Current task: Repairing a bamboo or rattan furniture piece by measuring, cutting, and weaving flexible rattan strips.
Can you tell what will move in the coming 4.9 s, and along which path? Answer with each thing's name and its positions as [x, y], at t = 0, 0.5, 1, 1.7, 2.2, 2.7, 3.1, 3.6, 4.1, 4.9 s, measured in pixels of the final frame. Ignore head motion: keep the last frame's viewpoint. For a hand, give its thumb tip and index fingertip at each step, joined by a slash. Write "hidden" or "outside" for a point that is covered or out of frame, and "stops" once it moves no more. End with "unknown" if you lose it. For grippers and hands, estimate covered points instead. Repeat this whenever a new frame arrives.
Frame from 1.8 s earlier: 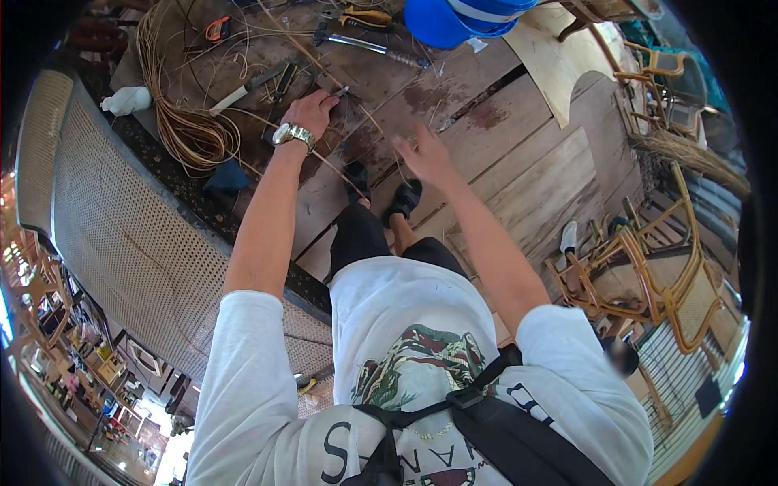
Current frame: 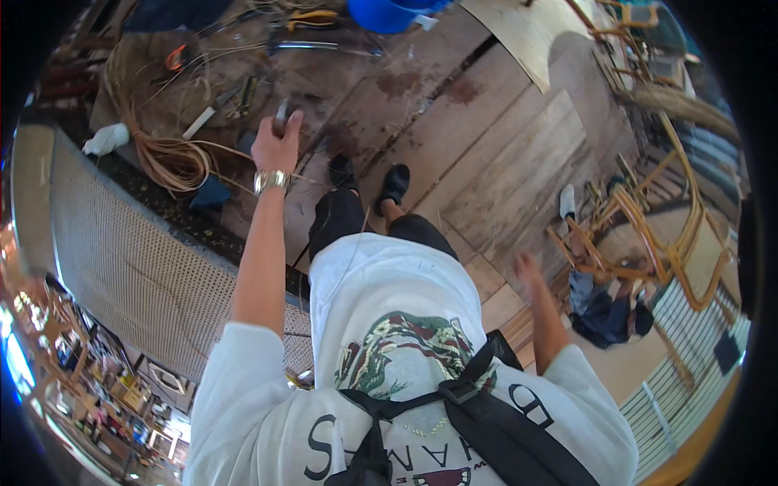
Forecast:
small metal knife: [282, 113] hidden hidden [112, 26] [270, 99] [256, 67] [272, 68] [305, 107] stops
long thin rattan strip: [362, 231] [405, 141] [446, 158] [333, 99] [284, 91] [306, 92] [307, 94] [322, 104] [329, 107] [321, 104]
left hand: [300, 115]/[285, 122] [395, 137]/[395, 125] [339, 79]/[333, 78] [147, 23]/[130, 32] [284, 96]/[292, 103] [273, 67]/[269, 74] [281, 73]/[271, 79] [297, 112]/[295, 116] [305, 108]/[302, 111] [303, 108]/[298, 110]
right hand: [517, 262]/[515, 260] [421, 172]/[409, 166] [528, 235]/[521, 237] [475, 200]/[476, 202] [312, 103]/[318, 105] [338, 113]/[342, 110] [347, 126]/[347, 118] [340, 116]/[347, 119] [351, 121]/[362, 128] [344, 118]/[351, 120]

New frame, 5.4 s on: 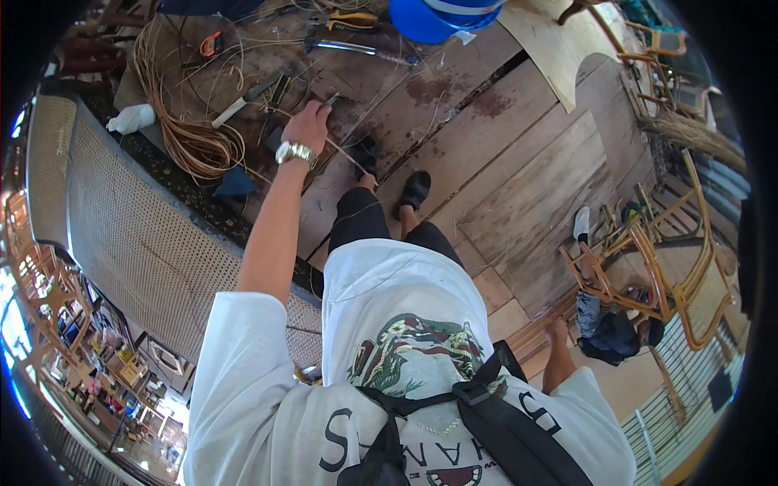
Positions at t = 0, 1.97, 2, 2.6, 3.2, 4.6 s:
small metal knife: [329, 102] [133, 231] [137, 224] [314, 103] [339, 106] [339, 87]
long thin rattan strip: hidden [305, 215] [302, 213] [298, 75] [314, 78] [311, 69]
steel claw hammer: [360, 50] [360, 50] [360, 50] [359, 46] [409, 97] [407, 92]
left hand: [327, 110]/[315, 111] [136, 206]/[143, 207] [144, 198]/[151, 200] [328, 106]/[332, 108] [345, 113]/[343, 103] [352, 91]/[343, 93]
right hand: [539, 314]/[542, 311] [499, 219]/[499, 212] [491, 201]/[490, 193] [372, 56]/[377, 42] [426, 100]/[426, 95] [421, 97]/[414, 86]

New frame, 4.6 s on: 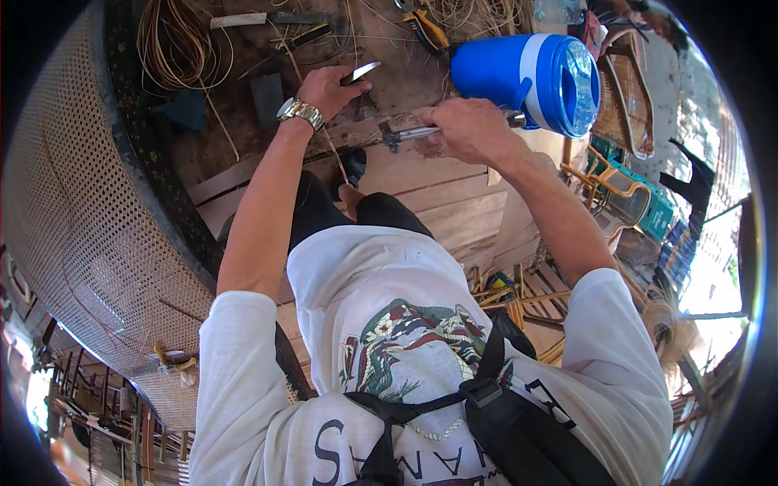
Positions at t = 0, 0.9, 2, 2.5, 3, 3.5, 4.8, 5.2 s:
small metal knife: [359, 73] [357, 73] [357, 72] [355, 73] [356, 73] [349, 77] [342, 66] [342, 65]
steel claw hammer: [432, 129] [428, 121] [417, 143] [431, 123] [416, 144] [413, 150] [401, 107] [399, 104]
right hand: [436, 139]/[435, 124] [444, 125]/[429, 113] [421, 149]/[420, 136] [442, 132]/[434, 119] [422, 149]/[419, 135] [422, 161]/[421, 155] [408, 117]/[408, 109] [407, 116]/[408, 105]

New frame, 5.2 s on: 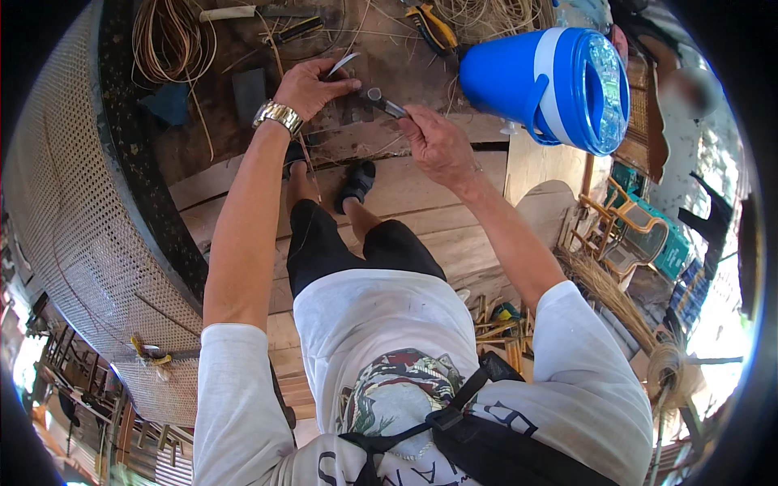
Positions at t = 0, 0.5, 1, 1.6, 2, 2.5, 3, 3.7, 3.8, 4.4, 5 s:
small metal knife: [339, 66] [339, 67] [341, 67] [342, 65] [340, 65] [324, 54] [277, 99] hidden hidden outside [318, 49]
long thin rattan strip: [360, 27] [360, 27] [360, 27] [360, 27] [360, 27] [360, 27] [352, 181] [355, 36] [352, 45] [347, 29] [340, 33]
steel claw hammer: [397, 112] [411, 118] [387, 119] [382, 115] [399, 115] [405, 75] [422, 57] stops
left hand: [357, 86]/[344, 83] [359, 86]/[346, 82] [361, 88]/[348, 83] [362, 89]/[349, 85] [361, 87]/[344, 82] [343, 72]/[328, 74] [283, 83]/[307, 95] unknown
right hand: [405, 125]/[407, 112] [407, 129]/[408, 124] [394, 132]/[398, 128] [392, 131]/[397, 130] [408, 127]/[411, 123] [410, 90]/[416, 81] [363, 188]/[356, 188] [349, 105]/[338, 114] [343, 95]/[333, 105] [357, 143]/[346, 153] [339, 99]/[328, 109]

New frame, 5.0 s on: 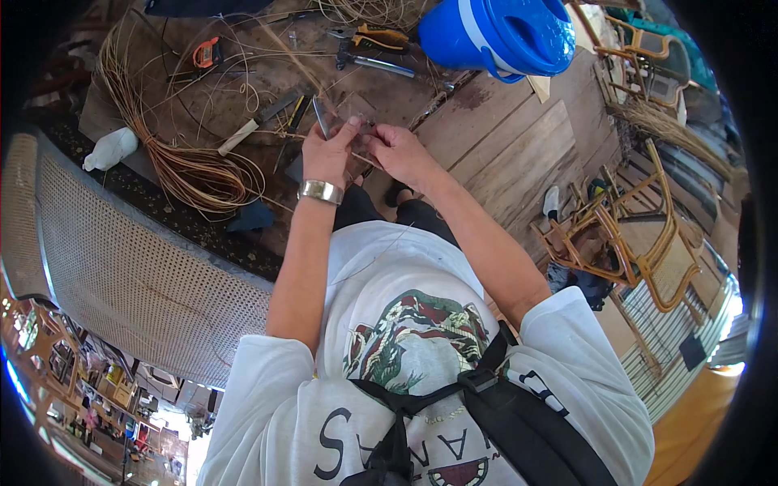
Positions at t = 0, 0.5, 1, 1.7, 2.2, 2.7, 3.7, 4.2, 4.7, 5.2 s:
small metal knife: [321, 118] [149, 48] [297, 106] [318, 99] [310, 106] [320, 123] [354, 128] [352, 122] [343, 115] [345, 117]
long thin rattan strip: [328, 103] [327, 107] [339, 92] [358, 110] [351, 107] [348, 109] [363, 120] [374, 130] [415, 162] [382, 133]
left hand: [350, 116]/[340, 118] [169, 43]/[182, 29] [309, 95]/[314, 117] [342, 99]/[326, 104] [328, 109]/[317, 114] [324, 127]/[319, 134] [350, 135]/[345, 133] [345, 128]/[341, 125] [340, 124]/[333, 120] [342, 123]/[335, 120]
right hand: [363, 139]/[361, 147] [388, 151]/[387, 156] [379, 123]/[385, 126] [395, 152]/[397, 145] [393, 147]/[395, 143] [391, 146]/[394, 142] [392, 141]/[393, 142] [383, 133]/[388, 136] [471, 219]/[475, 218] [390, 140]/[395, 132]

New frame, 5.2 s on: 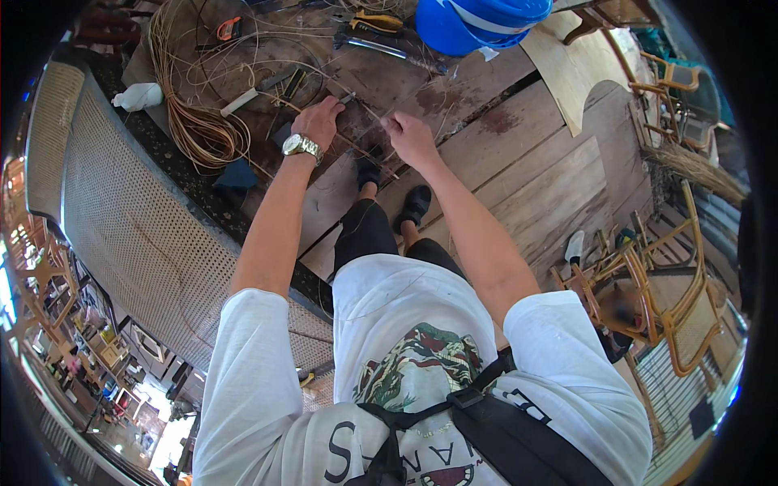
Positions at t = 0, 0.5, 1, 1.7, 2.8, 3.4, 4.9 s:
small metal knife: [344, 101] [348, 102] [339, 104] [409, 180] hidden [106, 27] [361, 106]
long thin rattan strip: [366, 107] [450, 200] [472, 256] [436, 164] [364, 121] [314, 95] [372, 106]
left hand: [339, 105]/[336, 104] [341, 108]/[336, 105] [341, 112]/[334, 103] [418, 194]/[414, 177] [273, 67]/[267, 70] [124, 26]/[129, 19] [352, 108]/[362, 99]
right hand: [385, 126]/[394, 122] [546, 328]/[550, 327] [549, 371]/[554, 368] [445, 173]/[448, 172] [456, 195]/[450, 199] [454, 200]/[457, 206] [393, 125]/[395, 128]

